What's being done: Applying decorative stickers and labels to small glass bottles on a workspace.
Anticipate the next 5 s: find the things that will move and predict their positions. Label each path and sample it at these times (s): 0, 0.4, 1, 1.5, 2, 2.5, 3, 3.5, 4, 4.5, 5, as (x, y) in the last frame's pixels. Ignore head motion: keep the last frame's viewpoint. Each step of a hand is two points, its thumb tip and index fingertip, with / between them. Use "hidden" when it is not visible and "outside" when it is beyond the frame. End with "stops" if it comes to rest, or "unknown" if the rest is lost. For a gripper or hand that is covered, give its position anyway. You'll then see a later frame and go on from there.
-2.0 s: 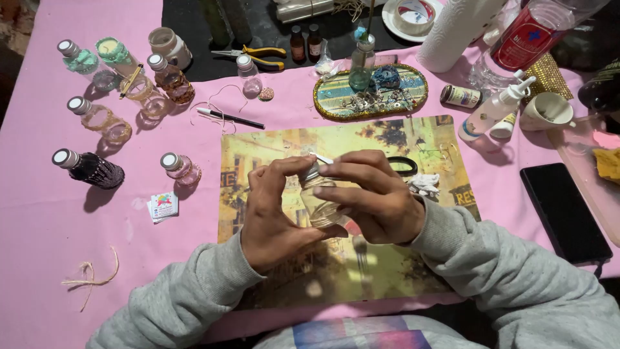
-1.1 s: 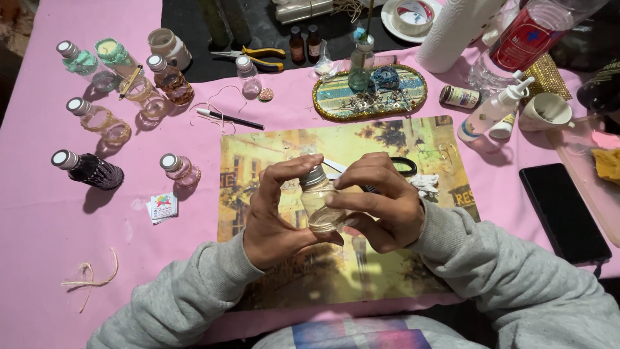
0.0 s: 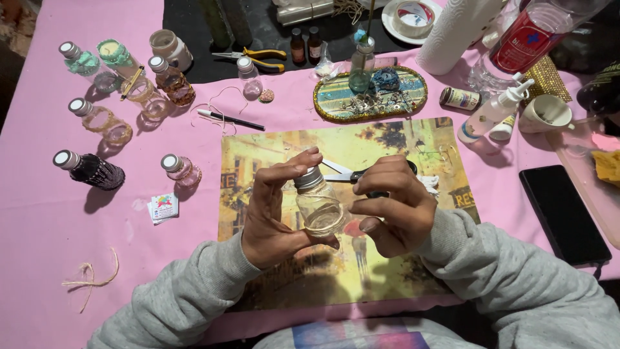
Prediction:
small clear glass bottle wrapped with twine: (319, 207) (313, 207) (311, 212) (304, 213) (316, 196) (312, 185) (314, 186) (318, 192) (320, 196) (323, 199) (325, 211)
silver screw cap with white top: (307, 178) (299, 175) (295, 186) (284, 190) (308, 163) (305, 154) (310, 157) (316, 162) (319, 164) (321, 170) (322, 179)
left hand: (334, 247)/(304, 173) (330, 242)/(293, 170) (330, 228)/(291, 180) (325, 223)/(278, 185) (333, 230)/(303, 153) (321, 201)/(298, 140) (317, 207)/(293, 144) (325, 211)/(298, 149) (323, 213)/(302, 158) (319, 232)/(314, 158) (304, 255)/(322, 170)
right hand: (358, 225)/(355, 207) (354, 214)/(357, 205) (349, 217)/(351, 208) (346, 208)/(344, 203) (367, 174)/(344, 177) (328, 190)/(311, 171) (331, 201)/(306, 171) (334, 202)/(301, 176) (347, 201)/(301, 197) (347, 203)/(303, 199) (350, 212)/(308, 215)

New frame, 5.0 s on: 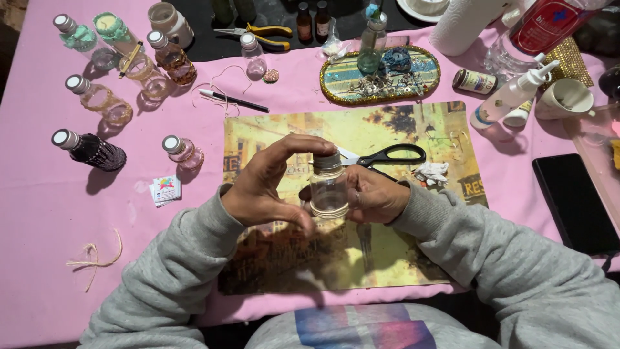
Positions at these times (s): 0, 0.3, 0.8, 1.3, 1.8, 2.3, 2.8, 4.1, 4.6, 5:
small clear glass bottle wrapped with twine: (328, 192) (329, 190) (328, 188) (325, 188) (322, 187) (335, 194) (330, 203) (332, 175) (315, 177) (316, 181)
silver screw cap with white top: (326, 160) (322, 157) (324, 156) (325, 158) (323, 158) (332, 157) (328, 170) (322, 153) (291, 152) (298, 152)
left hand: (306, 236)/(325, 149) (316, 213)/(322, 150) (311, 237)/(325, 148) (319, 218)/(327, 155) (332, 214)/(328, 153) (324, 239)/(319, 146) (316, 243)/(324, 168) (331, 205)/(329, 140) (297, 204)/(322, 123) (308, 206)/(322, 126)
right hand: (354, 194)/(312, 197) (354, 190)/(310, 193) (352, 192)/(309, 188) (346, 193)/(309, 188) (341, 196)/(308, 188) (364, 194)/(315, 191) (353, 210)/(305, 205) (339, 213)/(333, 142) (344, 207)/(350, 176) (344, 202)/(344, 179)

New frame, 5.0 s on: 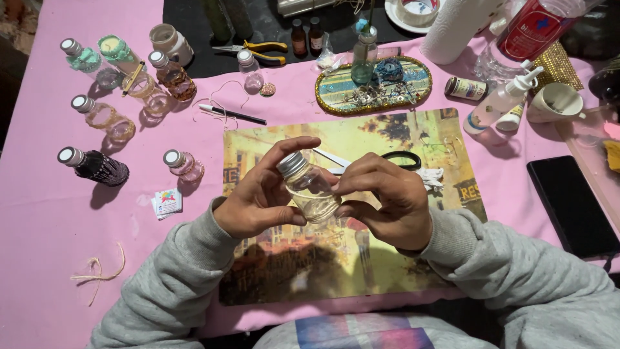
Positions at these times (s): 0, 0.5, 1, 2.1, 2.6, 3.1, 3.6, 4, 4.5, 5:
small clear glass bottle wrapped with twine: (311, 193) (310, 197) (308, 206) (315, 186) (317, 185) (315, 187) (329, 192) (334, 176) (332, 178) (334, 185)
silver screw cap with white top: (292, 165) (291, 172) (286, 184) (300, 162) (302, 161) (299, 160) (332, 163) (341, 150) (339, 154) (342, 158)
left hand: (303, 217)/(315, 139) (292, 218)/(314, 140) (286, 218)/(315, 143) (318, 217)/(315, 139) (321, 216)/(316, 140) (313, 216)/(318, 133) (317, 211)/(301, 122) (334, 203)/(327, 154) (332, 200)/(327, 157) (338, 208)/(323, 159)
right hand: (339, 213)/(337, 190) (341, 212)/(339, 201) (338, 224)/(338, 205) (356, 211)/(341, 202) (346, 206)/(334, 205) (368, 203)/(374, 149) (333, 198)/(328, 134) (330, 182)/(337, 123) (343, 162)/(327, 123) (350, 178)/(317, 150)

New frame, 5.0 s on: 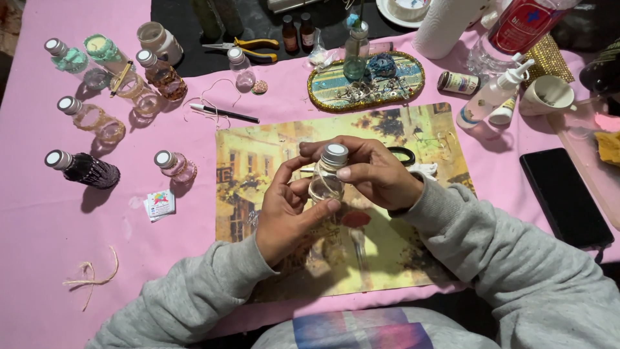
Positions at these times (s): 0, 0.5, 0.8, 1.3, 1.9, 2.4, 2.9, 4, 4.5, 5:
small clear glass bottle wrapped with twine: (327, 182) (341, 200) (343, 209) (342, 206) (342, 214) (334, 202) (330, 197) (331, 192) (330, 186) (334, 197)
silver screw cap with white top: (335, 155) (354, 173) (358, 182) (355, 180) (370, 196) (357, 177) (355, 178) (350, 168) (339, 158) (344, 174)
left hand: (333, 205)/(316, 157) (334, 222)/(332, 167) (329, 227)/(345, 184) (328, 227)/(339, 178) (329, 235)/(340, 179) (329, 224)/(326, 163) (332, 226)/(304, 152) (339, 219)/(304, 155) (335, 207)/(315, 161) (339, 216)/(321, 170)
right hand: (343, 174)/(310, 147) (366, 189)/(336, 186) (369, 206)/(345, 191) (370, 210)/(337, 174) (378, 213)/(359, 198) (359, 195)/(342, 173) (355, 198)/(339, 167) (388, 152)/(366, 117) (352, 146)/(345, 135) (340, 169)/(343, 164)

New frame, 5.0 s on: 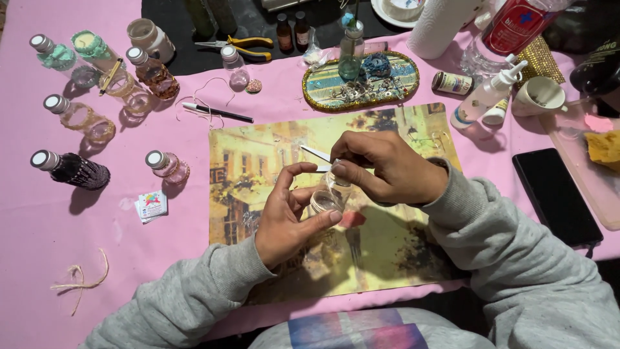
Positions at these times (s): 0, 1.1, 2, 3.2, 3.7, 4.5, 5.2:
small clear glass bottle wrapped with twine: (329, 196) (329, 210) (306, 202) (315, 224) (316, 233) (315, 213) (315, 194)
silver screw cap with white top: (340, 173) (331, 186) (321, 188) hidden hidden (326, 211) (333, 186)
left hand: (335, 214)/(317, 169) (325, 221)/(345, 203) (320, 215)/(319, 176) (326, 245)/(325, 213) (326, 259)/(324, 233) (325, 230)/(328, 220) (333, 236)/(341, 182)
right hand: (335, 167)/(339, 162) (330, 188)/(329, 178) (322, 199)/(323, 181) (334, 206)/(351, 209) (334, 225)/(351, 222) (330, 209)/(347, 208) (340, 203)/(323, 177)

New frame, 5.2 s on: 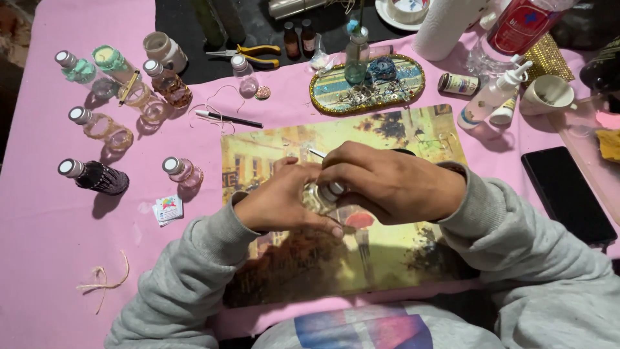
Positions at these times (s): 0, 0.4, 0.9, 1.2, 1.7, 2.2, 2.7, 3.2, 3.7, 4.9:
small clear glass bottle wrapped with twine: (317, 198) (313, 195) (316, 200) (321, 197) (323, 197) (323, 195) (327, 206) (322, 204) (325, 212) (320, 195)
silver screw cap with white top: (332, 189) (335, 183) (336, 182) (359, 160) (372, 161) (366, 170) (351, 170) (333, 180) (342, 190) (331, 171)
left hand: (336, 239)/(343, 186) (330, 221)/(311, 181) (328, 230)/(317, 190) (323, 227)/(319, 188) (321, 225)/(332, 188) (328, 219)/(333, 184) (329, 222)/(327, 208) (326, 215)/(332, 200) (332, 231)/(325, 216) (324, 204)/(322, 201)
right hand: (340, 205)/(322, 180) (339, 212)/(315, 164) (344, 204)/(327, 169) (365, 169)/(344, 148) (353, 156)/(334, 162) (339, 197)/(325, 174) (369, 156)/(317, 161) (361, 193)/(318, 160) (347, 194)/(346, 183) (347, 157)/(350, 169)

